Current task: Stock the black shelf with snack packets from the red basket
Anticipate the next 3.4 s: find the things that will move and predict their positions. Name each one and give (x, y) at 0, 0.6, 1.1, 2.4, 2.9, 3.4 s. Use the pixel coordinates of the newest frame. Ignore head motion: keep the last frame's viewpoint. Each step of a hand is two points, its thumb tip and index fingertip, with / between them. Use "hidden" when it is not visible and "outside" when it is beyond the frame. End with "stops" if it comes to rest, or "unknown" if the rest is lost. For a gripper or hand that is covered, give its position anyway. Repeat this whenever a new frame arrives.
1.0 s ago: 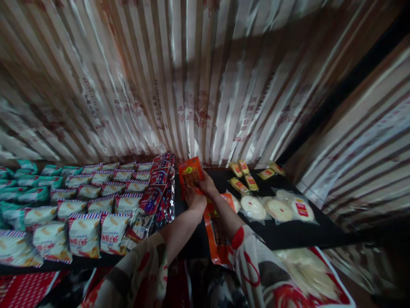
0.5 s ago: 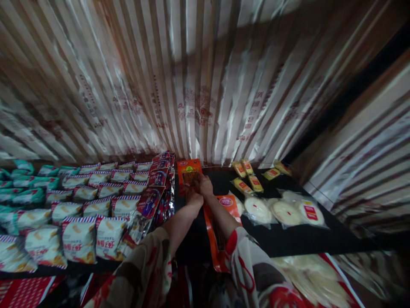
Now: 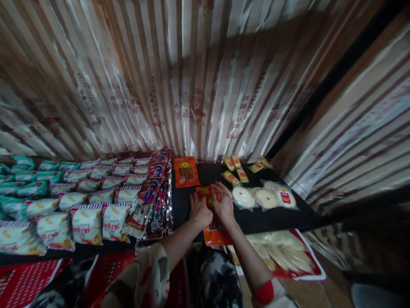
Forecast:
orange snack packet: (211, 212) (212, 220) (211, 212) (198, 192) (187, 177) (187, 176)
left hand: (213, 216)/(208, 201) (210, 247)/(212, 230) (204, 230)/(208, 224) unknown
right hand: (214, 191)/(210, 185) (227, 229)/(227, 219) (233, 231)/(230, 228) (207, 197)/(207, 186) (195, 180)/(196, 172) (196, 177)/(194, 177)

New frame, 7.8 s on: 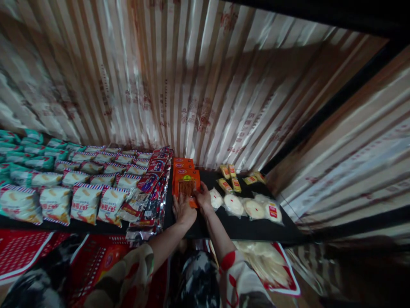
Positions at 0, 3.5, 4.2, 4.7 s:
orange snack packet: (186, 187) (183, 179) stops
orange snack packet: hidden outside (190, 219) (188, 193)
right hand: (194, 189)/(200, 181) outside/(108, 291) (200, 221)/(197, 219) (199, 191)/(201, 187)

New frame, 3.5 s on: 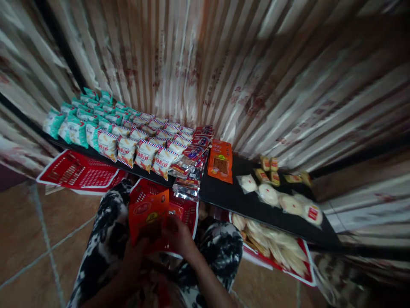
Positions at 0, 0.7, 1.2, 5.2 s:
orange snack packet: (149, 222) (231, 191) (227, 172) (222, 168)
right hand: (164, 230)/(163, 217) (240, 196)/(235, 195) (238, 173)/(239, 171) (217, 223)/(215, 221)

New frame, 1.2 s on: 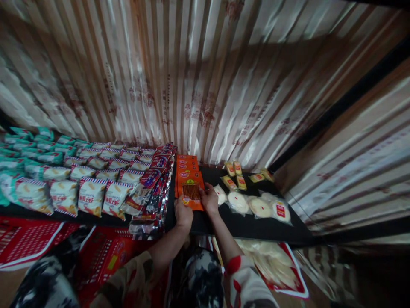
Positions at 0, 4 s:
left hand: (187, 209)/(186, 194) (149, 289)/(157, 273)
right hand: (202, 188)/(204, 184) (175, 269)/(175, 264)

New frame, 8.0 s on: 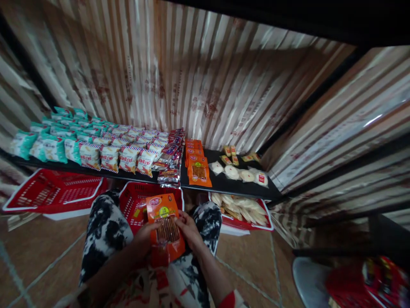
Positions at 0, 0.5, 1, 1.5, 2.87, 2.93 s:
orange snack packet: (165, 228) (192, 215) (205, 192) (205, 182) (202, 178) (202, 178)
left hand: (164, 224)/(168, 220) (188, 211)/(189, 207) (200, 192)/(197, 185) (200, 182)/(194, 175) (199, 187)/(196, 177) (199, 191)/(196, 179)
right hand: (174, 218)/(174, 213) (200, 208)/(198, 207) (211, 188)/(209, 189) (210, 178)/(209, 179) (208, 175)/(208, 174) (208, 175)/(208, 174)

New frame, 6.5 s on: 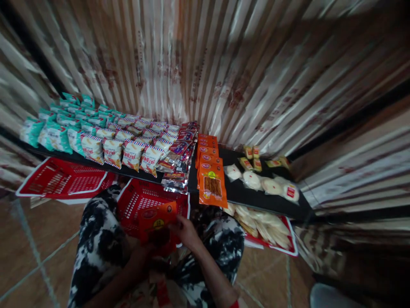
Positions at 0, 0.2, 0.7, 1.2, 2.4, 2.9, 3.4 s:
orange snack packet: (160, 229) (179, 227) (218, 199) (215, 195) (213, 193) stops
right hand: (168, 224)/(168, 223) (190, 221)/(188, 221) (227, 189)/(226, 187) (213, 186)/(220, 181) (212, 185)/(218, 184) stops

